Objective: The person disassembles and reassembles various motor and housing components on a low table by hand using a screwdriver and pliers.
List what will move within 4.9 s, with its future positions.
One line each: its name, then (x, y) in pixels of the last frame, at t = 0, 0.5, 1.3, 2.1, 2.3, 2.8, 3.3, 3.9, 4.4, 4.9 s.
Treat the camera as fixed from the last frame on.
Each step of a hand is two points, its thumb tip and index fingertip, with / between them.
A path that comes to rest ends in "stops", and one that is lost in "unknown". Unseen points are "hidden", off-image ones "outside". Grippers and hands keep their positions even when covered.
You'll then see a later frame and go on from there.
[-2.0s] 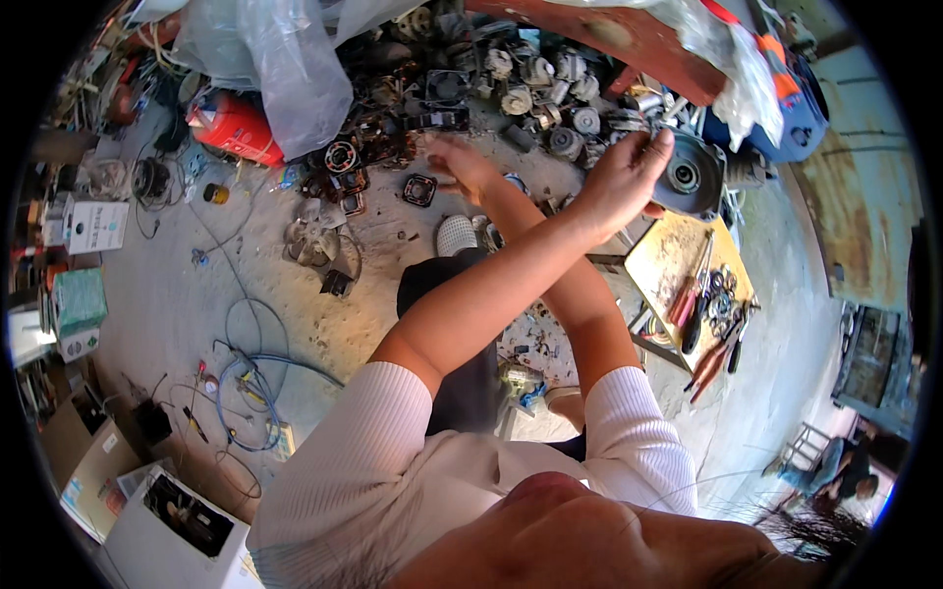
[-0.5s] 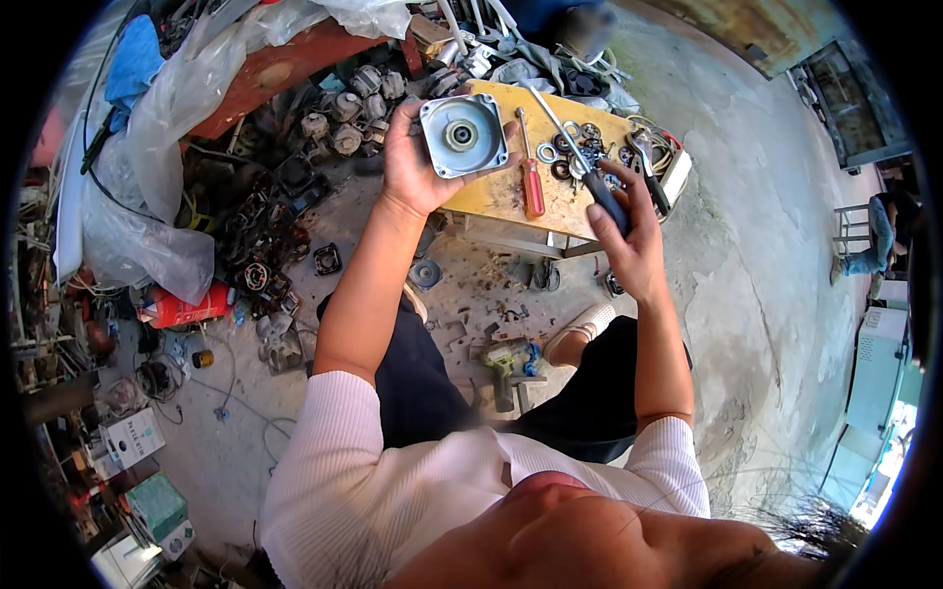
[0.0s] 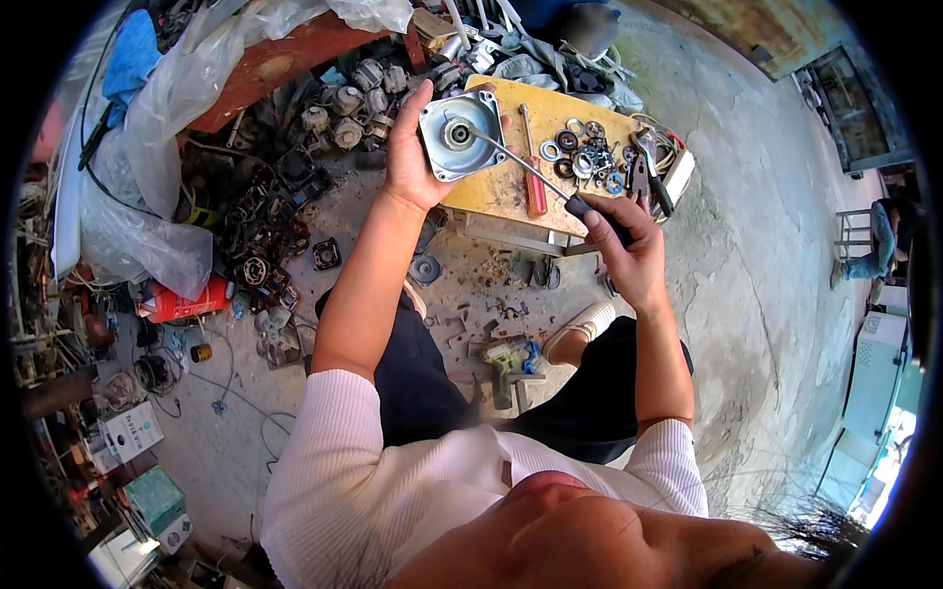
black-handled flathead screwdriver: (556, 191) (556, 194) (555, 211) (515, 211) (503, 202) (542, 200) (537, 205) (532, 214) (508, 216) (493, 218)
left hand: (417, 82)/(483, 88) (438, 87)/(498, 95) (466, 103)/(510, 117) (441, 98)/(482, 103) (435, 99)/(478, 103) (423, 96)/(482, 100) (436, 97)/(487, 100) (464, 116)/(484, 96) (443, 111)/(461, 89) (436, 108)/(464, 87)
right hand: (586, 216)/(581, 203) (587, 213)/(577, 205) (586, 231)/(558, 204) (530, 238)/(522, 205) (520, 242)/(515, 205) (558, 237)/(548, 200) (555, 240)/(543, 205) (544, 252)/(540, 209) (512, 248)/(504, 213) (489, 252)/(493, 213)

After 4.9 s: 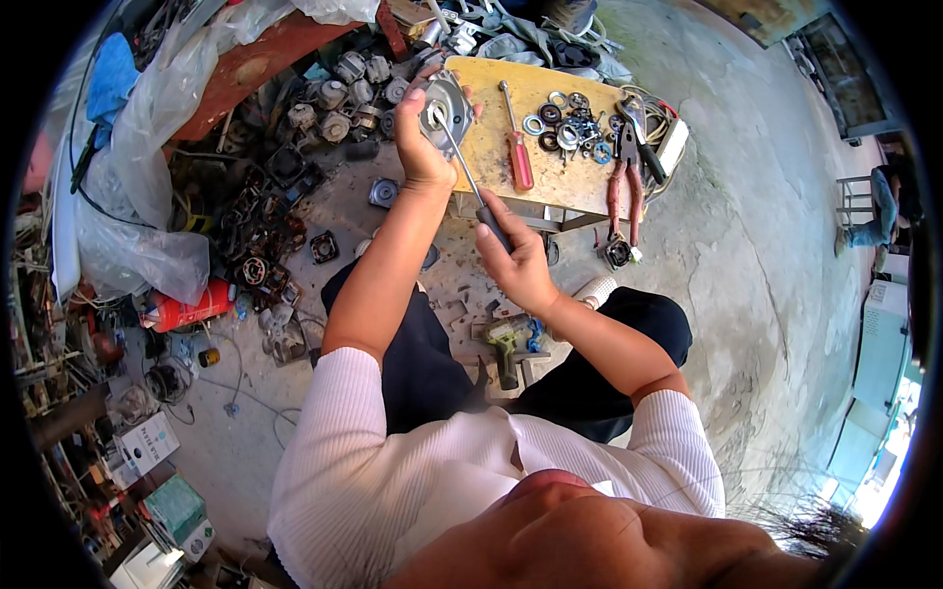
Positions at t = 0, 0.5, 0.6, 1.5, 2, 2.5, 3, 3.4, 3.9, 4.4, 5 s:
square silver metal motor end cover: (443, 115) (449, 121) (446, 120) (409, 118) (412, 120) (412, 119) (416, 117) (424, 110) (441, 108) (410, 103) (418, 104)
black-handled flathead screwdriver: (476, 194) (475, 196) (472, 195) (493, 169) (495, 171) (494, 175) (486, 183) (474, 179) (473, 176) (493, 173) (490, 178)
left hand: (412, 91)/(440, 68) (417, 102)/(448, 81) (412, 102)/(444, 80) (364, 82)/(423, 68) (368, 80)/(432, 69) (380, 78)/(442, 73) (380, 83)/(446, 68) (391, 77)/(445, 64) (417, 80)/(450, 66) (373, 70)/(440, 63) (373, 68)/(441, 53)
right hand: (478, 230)/(480, 191) (476, 232)/(482, 194) (473, 232)/(479, 194) (523, 191)/(500, 164) (528, 197)/(503, 169) (518, 201)/(500, 190) (519, 201)/(486, 170) (489, 206)/(474, 171) (478, 213)/(477, 174) (518, 187)/(486, 158) (514, 191)/(484, 162)

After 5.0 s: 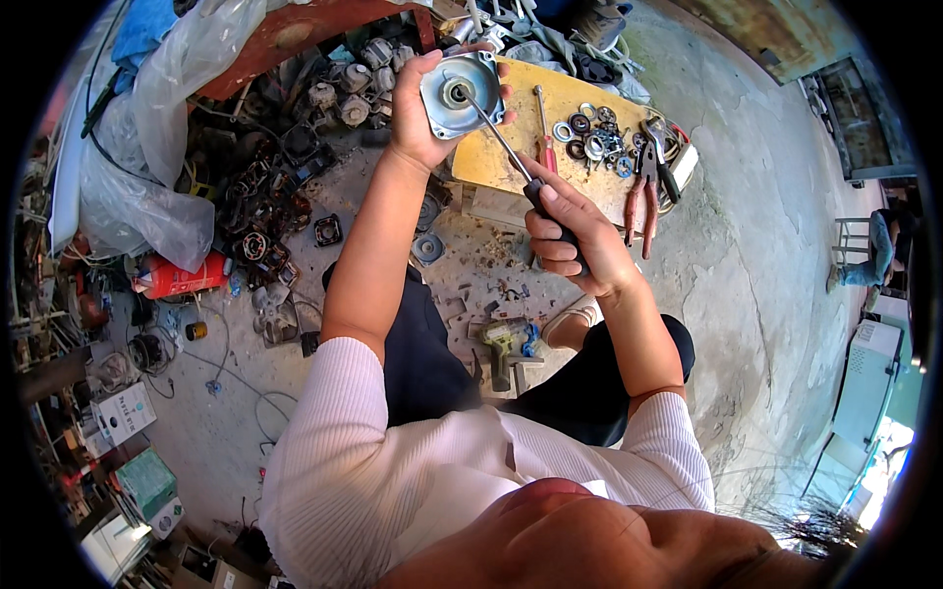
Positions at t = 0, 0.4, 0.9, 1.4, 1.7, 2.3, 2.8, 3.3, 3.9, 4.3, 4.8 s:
square silver metal motor end cover: (461, 94) (472, 95) (510, 112) (520, 117) (504, 103) (517, 112) (535, 132) (566, 142) (504, 115) (493, 121) (500, 128)
black-handled flathead screwdriver: (525, 175) (519, 176) (547, 185) (565, 187) (555, 163) (578, 157) (648, 191) (659, 194) (588, 144) (577, 163) (579, 165)
left hand: (423, 51)/(490, 49) (446, 59)/(499, 48) (498, 75)/(539, 73) (496, 80)/(528, 79) (483, 70)/(510, 66) (489, 76)/(524, 83) (522, 88)/(564, 108) (559, 98)/(600, 130) (478, 69)/(527, 82) (474, 71)/(517, 87) (499, 85)/(526, 98)
right hand: (548, 191)/(519, 159) (535, 196)/(517, 161) (555, 213)/(540, 189) (557, 191)/(571, 231) (539, 174)/(569, 197) (573, 178)/(601, 181) (642, 205)/(658, 219) (667, 210)/(678, 216) (602, 177)/(607, 150) (599, 194)/(600, 164) (603, 194)/(599, 167)

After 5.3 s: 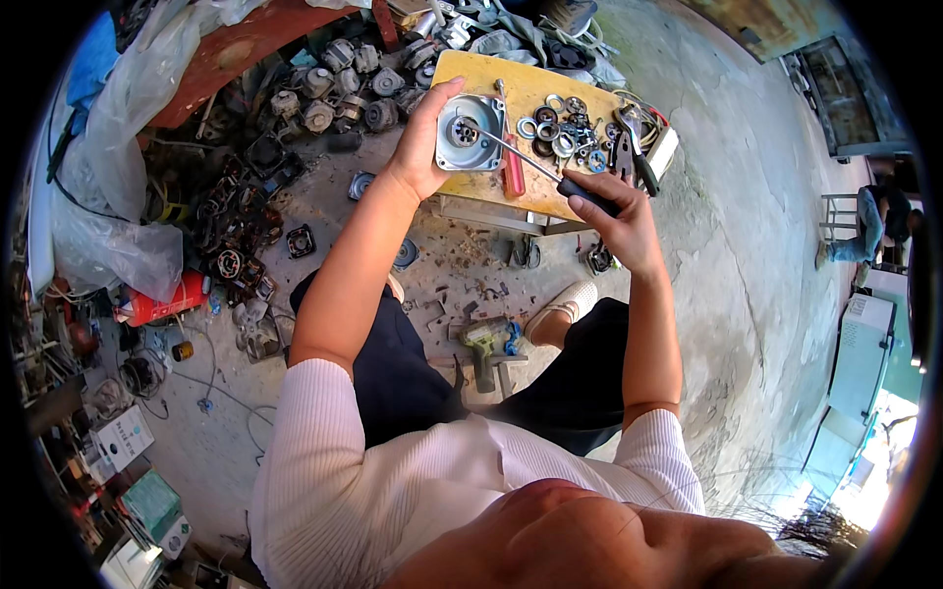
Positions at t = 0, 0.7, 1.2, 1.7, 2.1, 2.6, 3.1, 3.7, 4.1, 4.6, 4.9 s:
square silver metal motor end cover: (469, 133) (469, 138) (475, 150) (458, 130) (464, 128) (481, 132) (515, 141) (538, 164) (544, 183) (521, 195) (513, 192)
black-handled flathead screwdriver: (550, 175) (544, 187) (557, 191) (526, 183) (512, 180) (591, 171) (608, 198) (622, 164) (546, 166) (519, 184) (512, 180)
left hand: (458, 79)/(495, 95) (466, 90)/(491, 106) (482, 103)/(504, 125) (443, 82)/(479, 97) (434, 91)/(476, 96) (458, 87)/(502, 101) (503, 92)/(547, 116) (530, 112)/(567, 134) (548, 129)/(579, 148) (539, 137)/(560, 158) (529, 133)/(549, 155)
right hand: (571, 201)/(566, 176) (564, 211)/(557, 187) (585, 202)/(565, 193) (543, 212)/(542, 185) (523, 205)/(518, 183) (601, 197)/(596, 176) (623, 219)/(620, 201) (597, 198)/(598, 184) (549, 194)/(560, 173) (540, 205)/(540, 185) (526, 203)/(530, 182)

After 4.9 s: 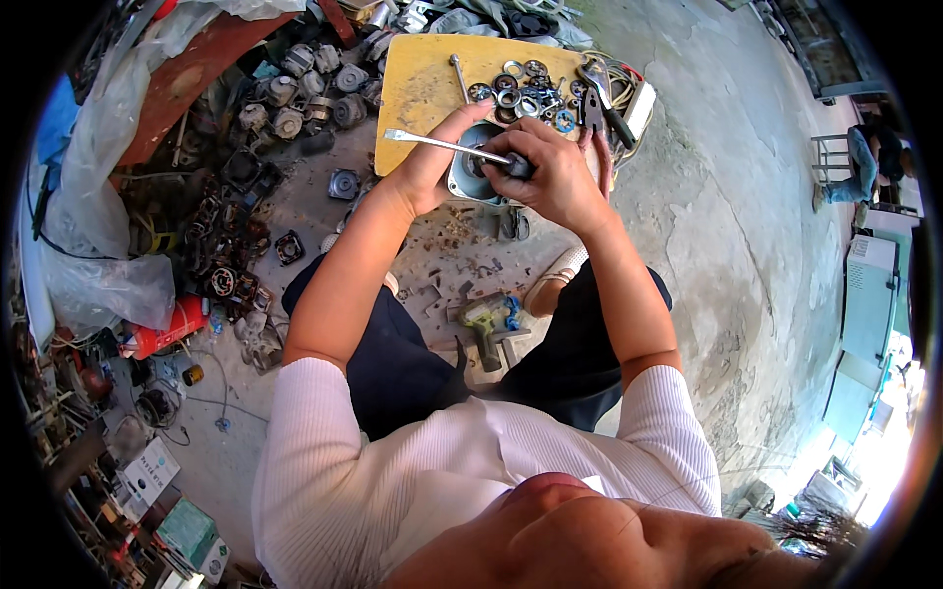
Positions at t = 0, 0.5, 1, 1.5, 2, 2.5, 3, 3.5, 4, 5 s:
square silver metal motor end cover: (477, 163) (457, 150) (432, 121) (388, 96) (391, 95) (392, 99) (397, 106) (397, 107) (384, 100) (397, 102)
black-handled flathead screwdriver: (474, 152) (563, 75) (601, 82) (496, 146) (479, 148) (464, 160) (473, 152) (478, 157) (478, 151) (492, 147)
left hand: (484, 102)/(509, 121) (445, 94)/(484, 115) (395, 72)/(447, 80) (336, 65)/(395, 56) (341, 66)/(387, 55) (339, 76)/(401, 61) (350, 74)/(415, 68) (356, 64)/(422, 68) (342, 63)/(405, 60) (355, 62)/(411, 61)
right hand: (493, 172)/(494, 151) (553, 124)/(564, 113) (584, 91)/(584, 76) (516, 175)/(501, 136) (504, 174)/(488, 144) (483, 192)/(474, 155) (495, 186)/(481, 148) (505, 190)/(484, 156) (516, 183)/(497, 143) (515, 178)/(506, 142)

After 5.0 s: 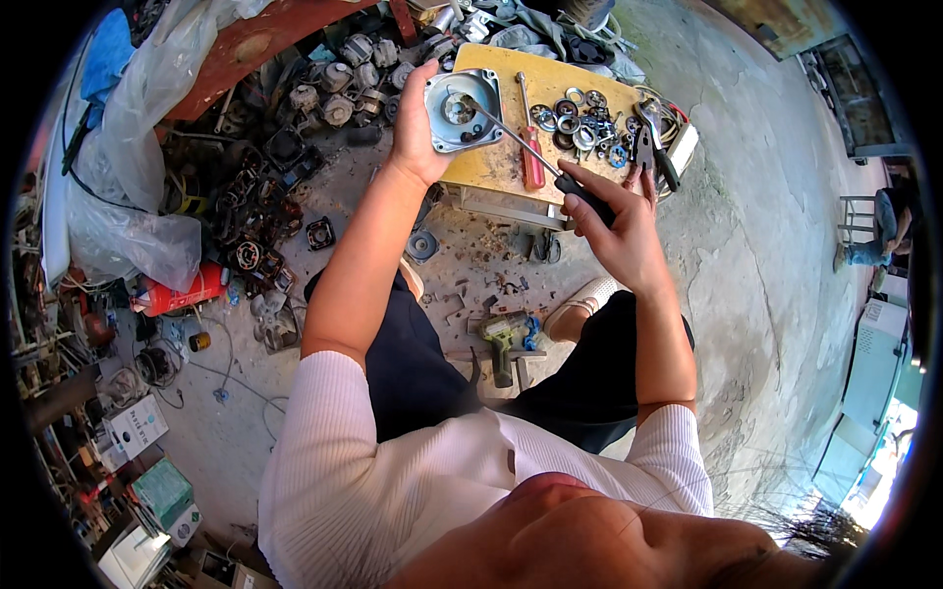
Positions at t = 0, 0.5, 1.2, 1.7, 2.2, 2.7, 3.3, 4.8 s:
square silver metal motor end cover: (463, 109) (455, 105) (459, 108) (463, 107) (456, 104) (463, 110) (467, 120) (427, 199)
black-handled flathead screwdriver: (550, 169) (531, 170) (529, 168) (539, 168) (526, 172) (540, 173) (547, 179) (556, 247)
left hand: (427, 62)/(482, 72) (414, 69)/(459, 67) (418, 72)/(472, 73) (420, 74)/(466, 70) (413, 72)/(461, 68) (439, 74)/(474, 71) (448, 79)/(484, 82) (363, 181)/(425, 151)
right hand: (568, 204)/(563, 167) (546, 201)/(537, 173) (548, 202)/(546, 160) (555, 196)/(544, 175) (545, 207)/(544, 170) (570, 208)/(557, 173) (576, 209)/(563, 174) (577, 270)/(560, 237)

